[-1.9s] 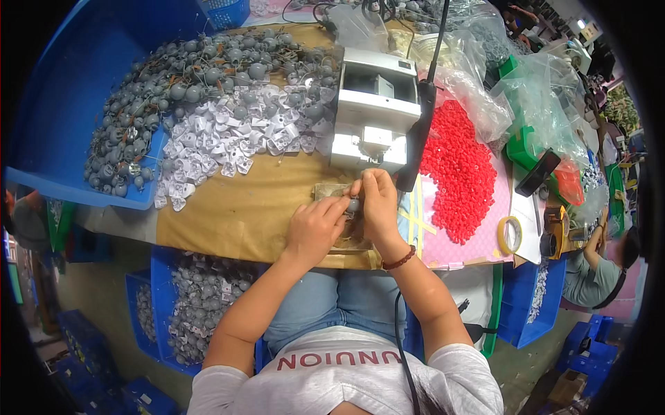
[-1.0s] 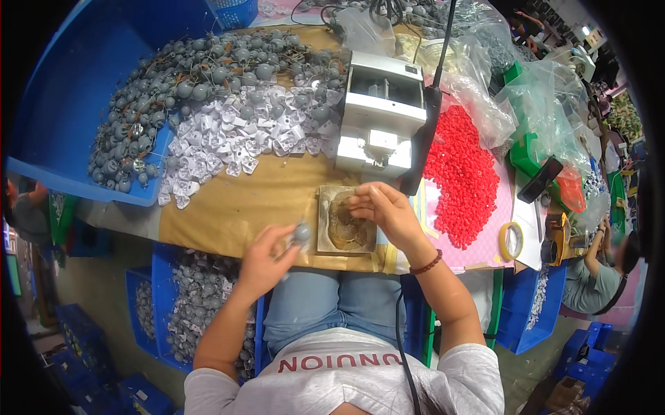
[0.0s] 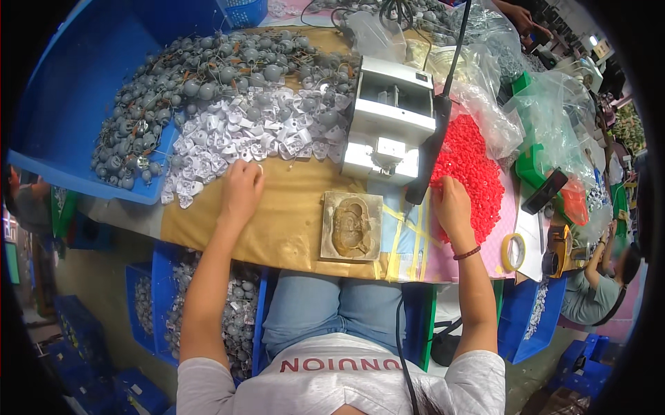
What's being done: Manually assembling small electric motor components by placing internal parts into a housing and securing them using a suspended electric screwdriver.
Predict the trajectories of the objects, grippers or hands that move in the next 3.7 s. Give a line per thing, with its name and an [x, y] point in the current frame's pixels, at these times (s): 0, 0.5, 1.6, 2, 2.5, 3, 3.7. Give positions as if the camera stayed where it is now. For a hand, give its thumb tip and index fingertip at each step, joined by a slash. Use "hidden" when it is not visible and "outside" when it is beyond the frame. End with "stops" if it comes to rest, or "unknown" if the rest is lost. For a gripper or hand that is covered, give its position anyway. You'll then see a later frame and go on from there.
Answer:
gray balls on cord: hidden hidden [290, 108] [297, 152] [303, 178] [308, 186] [316, 192]
left hand: [260, 179]/[258, 174] [353, 234]/[360, 229] [293, 120]/[287, 95] [301, 169]/[294, 138] [305, 194]/[301, 166] [310, 205]/[305, 172] [317, 211]/[313, 180]
right hand: [437, 189]/[441, 190] [438, 190]/[441, 189] [355, 231]/[356, 223] [356, 232]/[356, 225] [360, 233]/[355, 223] [357, 231]/[355, 221] [362, 238]/[351, 224]

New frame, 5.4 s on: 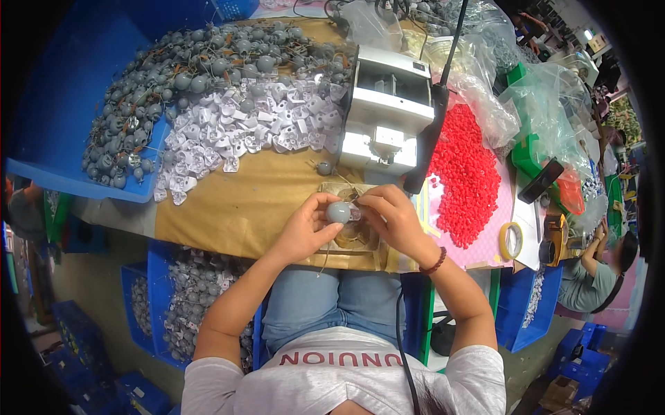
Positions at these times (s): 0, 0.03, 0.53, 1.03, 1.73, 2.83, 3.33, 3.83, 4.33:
gray balls on cord: [339, 212] [339, 212] [326, 212] [321, 243] [330, 246] [385, 194] [368, 204] [358, 200] [355, 202]
left hand: [338, 228]/[337, 201] [338, 228]/[337, 201] [327, 229]/[322, 199] [322, 254]/[319, 226] [328, 250]/[334, 234] [336, 233]/[349, 213] [335, 233]/[347, 214] [343, 223]/[347, 204] [347, 219]/[342, 197]
right hand: [363, 217]/[362, 205] [364, 216]/[362, 206] [363, 212]/[356, 194] [365, 224]/[358, 217] [367, 232]/[350, 213] [387, 203]/[383, 189] [371, 211]/[367, 188] [359, 207]/[357, 185] [362, 215]/[351, 212]

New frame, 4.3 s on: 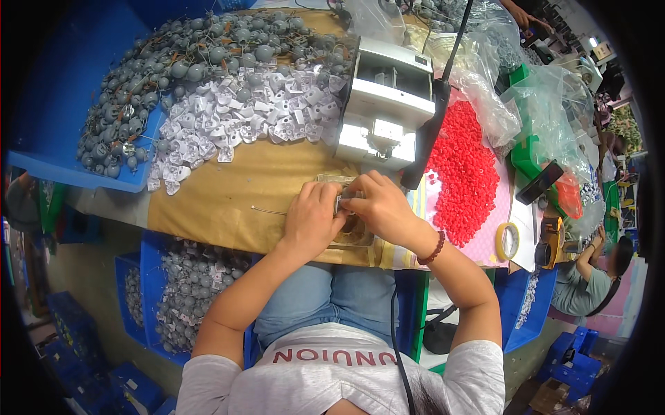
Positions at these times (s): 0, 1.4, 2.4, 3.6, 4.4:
black electric screwdriver: [429, 133] [427, 74] [413, 151] [439, 141] [429, 133]
right hand: [357, 210]/[346, 206] [386, 83]/[401, 64] [355, 174]/[366, 164] [431, 152]/[448, 137] [369, 168]/[361, 171]

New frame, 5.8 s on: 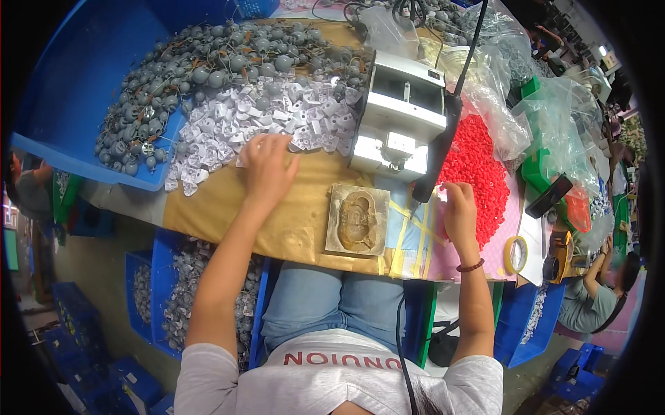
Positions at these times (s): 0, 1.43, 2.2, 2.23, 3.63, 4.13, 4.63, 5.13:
gray balls on cord: hidden hidden [334, 204] [334, 207] hidden [393, 223] [388, 202] [363, 205]
left hand: [288, 159]/[285, 142] [350, 58]/[346, 56] [344, 238]/[327, 201] [345, 238]/[330, 200] [337, 241]/[345, 218] [344, 236]/[357, 216] [343, 235]/[356, 217] [344, 234]/[351, 220]
right hand: [448, 195]/[446, 188] [364, 227]/[364, 213] [342, 227]/[328, 209] [344, 233]/[328, 215] [369, 238]/[357, 219] [399, 233]/[397, 212] [385, 212]/[387, 189] [364, 213]/[362, 187]

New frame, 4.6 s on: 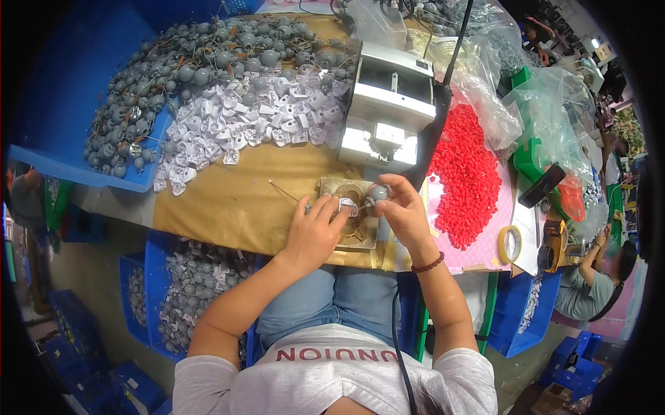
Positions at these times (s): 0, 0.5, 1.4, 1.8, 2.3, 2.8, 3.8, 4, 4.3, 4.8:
black electric screwdriver: [432, 135] [432, 135] [489, 142] [435, 77] [413, 135] [412, 153] [443, 143] [438, 142] [430, 138] [430, 138]
gray balls on cord: [378, 194] [353, 198] [352, 197] [354, 197] hidden hidden [353, 198] [357, 205] stops
left hand: [333, 229]/[346, 211] [335, 228]/[341, 213] [344, 215]/[348, 198] [346, 215]/[348, 198] [345, 216]/[345, 198] [345, 213]/[347, 198] [344, 215]/[346, 193] [345, 219]/[349, 201] stops
right hand: [375, 205]/[377, 181] [354, 206]/[351, 180] [441, 137]/[472, 119] [391, 82]/[413, 72] [357, 163]/[373, 146] [354, 179]/[372, 148] [427, 150]/[449, 134] [411, 185]/[427, 165] [361, 201]/[363, 190] [369, 176]/[362, 179]

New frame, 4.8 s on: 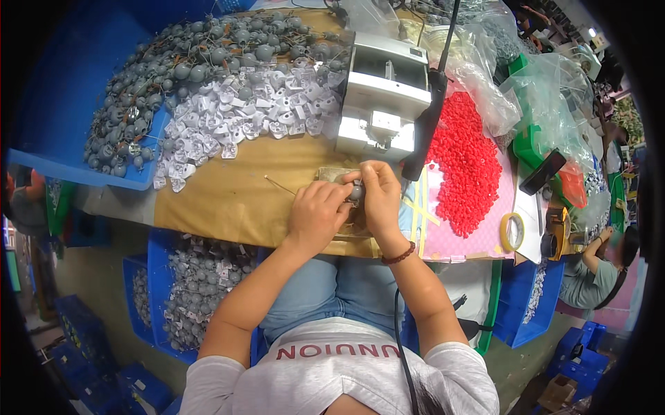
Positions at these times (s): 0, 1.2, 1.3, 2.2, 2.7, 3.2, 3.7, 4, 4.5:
white plastic housing: hidden hidden hidden [294, 183] [303, 188] [345, 198] stops
small red plastic insert: hidden hidden hidden [420, 174] [379, 186] [367, 190] [354, 195] [346, 197] [346, 197]
left hand: [346, 207]/[348, 190] [246, 261]/[248, 256] [247, 262]/[250, 257] [286, 195]/[283, 188] [295, 198]/[298, 185] [347, 208]/[349, 184] [302, 64]/[302, 53] [308, 53]/[305, 59] [335, 225]/[329, 185]
right hand: [367, 164]/[360, 167] [435, 173]/[432, 161] [435, 172]/[433, 161] [428, 173]/[424, 168] [383, 189]/[383, 185] [354, 203]/[356, 196] [351, 210]/[348, 200] [358, 197]/[358, 182] [348, 196]/[333, 177]

